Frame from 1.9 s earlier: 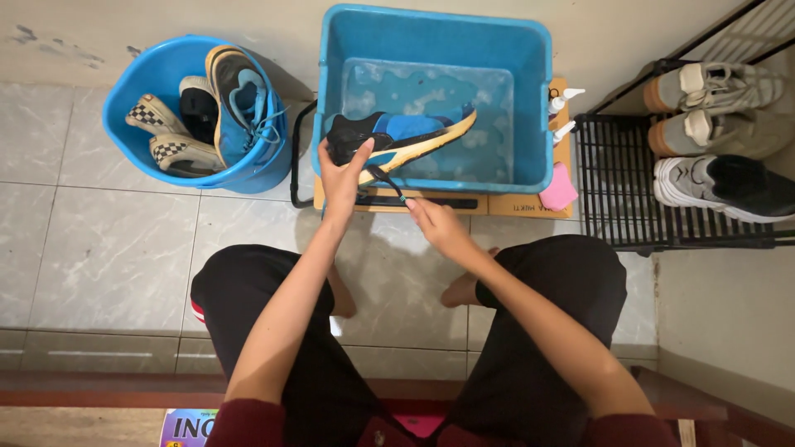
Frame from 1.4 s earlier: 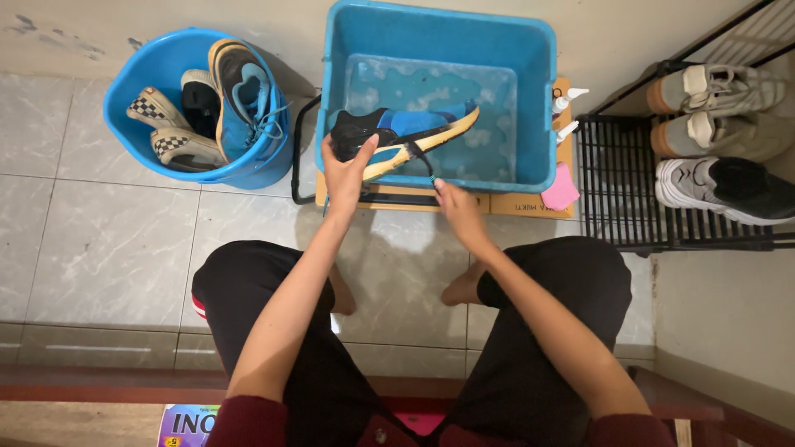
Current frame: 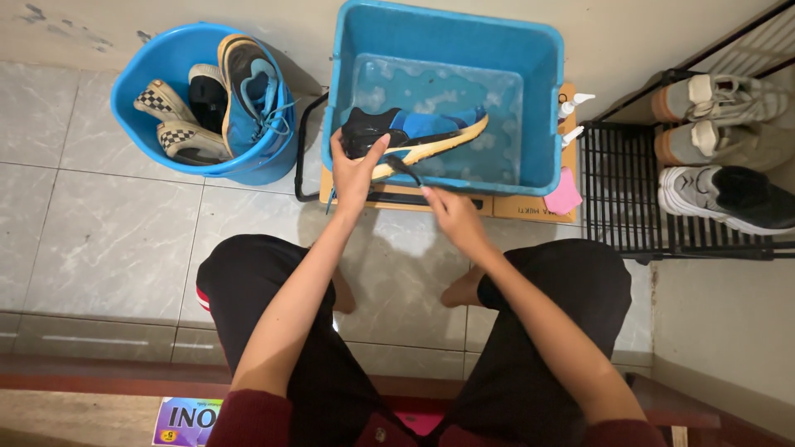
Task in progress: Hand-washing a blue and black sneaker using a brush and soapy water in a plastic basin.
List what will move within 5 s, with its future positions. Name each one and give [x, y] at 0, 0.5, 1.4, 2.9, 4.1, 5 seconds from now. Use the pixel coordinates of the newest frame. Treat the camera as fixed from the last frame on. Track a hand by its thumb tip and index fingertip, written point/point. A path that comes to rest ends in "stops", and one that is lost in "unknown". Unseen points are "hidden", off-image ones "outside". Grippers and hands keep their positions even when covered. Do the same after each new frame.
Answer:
black and teal toothbrush: [416, 180] [428, 172] [423, 170] [439, 168] [443, 149] [460, 141]
left hand: [391, 134]/[345, 124] [397, 139]/[351, 125] [394, 135]/[351, 122] [398, 137]/[354, 123] [391, 139]/[347, 131] [409, 154]/[357, 134]
right hand: [426, 191]/[424, 204] [435, 181]/[443, 180] [436, 178]/[447, 178] [447, 176]/[458, 179] [449, 166]/[449, 182] [463, 159]/[458, 171]

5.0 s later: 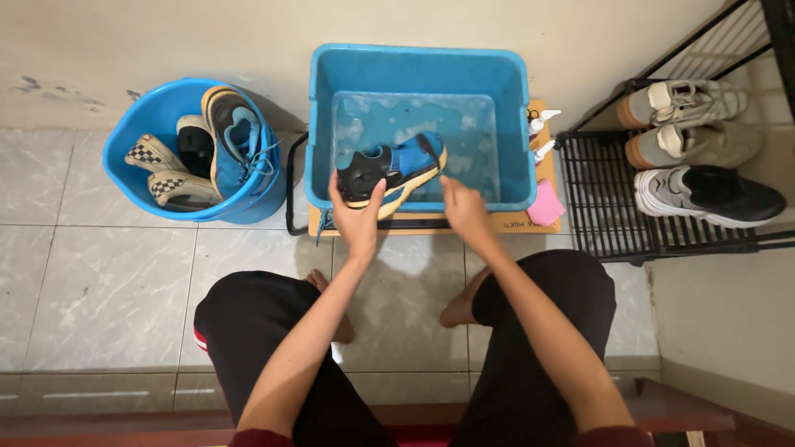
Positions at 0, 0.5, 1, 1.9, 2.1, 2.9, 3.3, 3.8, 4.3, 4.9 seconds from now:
blue and black sneaker: [393, 170] [394, 172] [397, 176] [397, 180] [397, 182] [394, 191] [393, 191] [384, 190] stops
black and teal toothbrush: [439, 165] [427, 170] [420, 180] [474, 137] [470, 148] [429, 150] [431, 148] [441, 119] [409, 197] [414, 182]
left hand: [388, 183]/[337, 169] [382, 188]/[335, 168] [388, 196]/[344, 169] [383, 193]/[332, 161] [395, 195]/[342, 156] [393, 249]/[370, 156] [387, 237]/[374, 163] [386, 234]/[371, 161] [386, 232]/[365, 161] [384, 232]/[361, 165]
right hand: [443, 182]/[440, 194] [430, 180]/[436, 197] [427, 191]/[430, 204] [452, 140]/[462, 156] [435, 155]/[447, 163] [407, 158]/[415, 162] [403, 155]/[411, 162] [437, 136]/[433, 167] [416, 198]/[425, 209] [425, 193]/[425, 217]

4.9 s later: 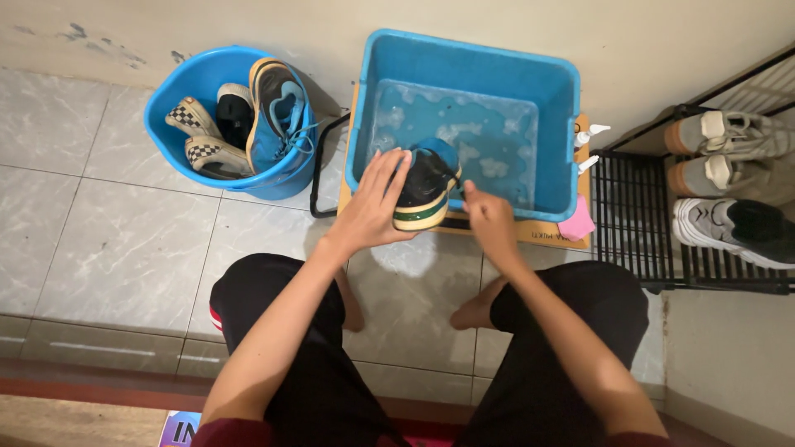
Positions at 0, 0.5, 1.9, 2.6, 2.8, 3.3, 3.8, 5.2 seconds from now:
black and teal toothbrush: [455, 180] [465, 174] [472, 186] [466, 190] [473, 183] [435, 217] [465, 188] [442, 209]
left hand: [422, 226]/[414, 156] [419, 222]/[401, 161] [420, 223]/[394, 160] [421, 219]/[400, 156] [419, 216]/[392, 152] stops
right hand: [465, 192]/[460, 216] [469, 186]/[472, 208] [488, 174]/[484, 210] [478, 182]/[484, 218] [491, 173]/[490, 213] [458, 200]/[470, 230] [473, 185]/[474, 221] [457, 201]/[473, 236]

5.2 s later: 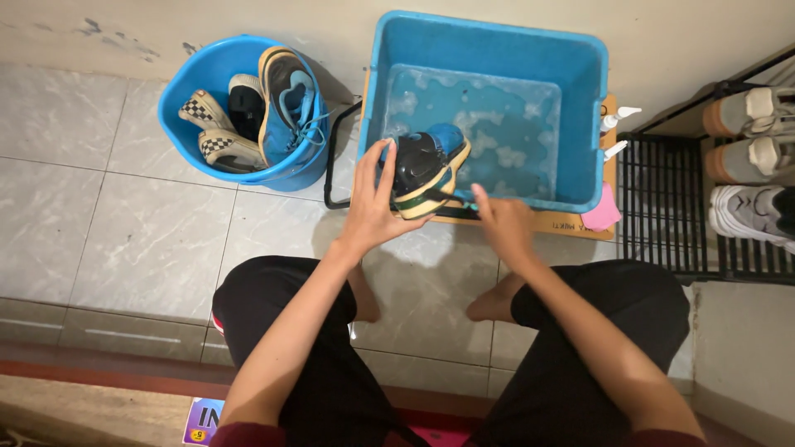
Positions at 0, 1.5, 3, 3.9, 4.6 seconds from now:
black and teal toothbrush: [457, 201] [477, 189] [479, 178] [490, 176] [504, 112]
left hand: [433, 209]/[397, 143] [435, 212]/[393, 144] [434, 235]/[429, 184] [437, 244]/[445, 207] [429, 245]/[445, 208]
right hand: [473, 193]/[489, 229] [488, 175]/[503, 219] [490, 170]/[495, 211] [502, 161]/[526, 196] [514, 106]/[525, 127]

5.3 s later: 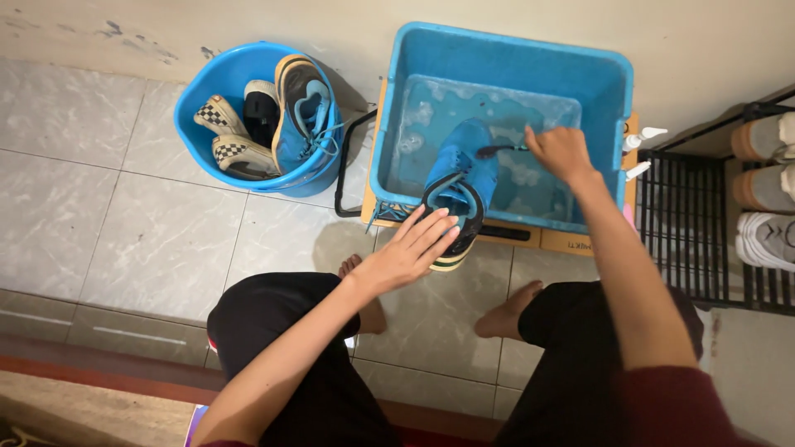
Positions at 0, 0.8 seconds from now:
black and teal toothbrush: [512, 148] [530, 148]
right hand: [526, 133]/[548, 156] [545, 136]/[573, 165]

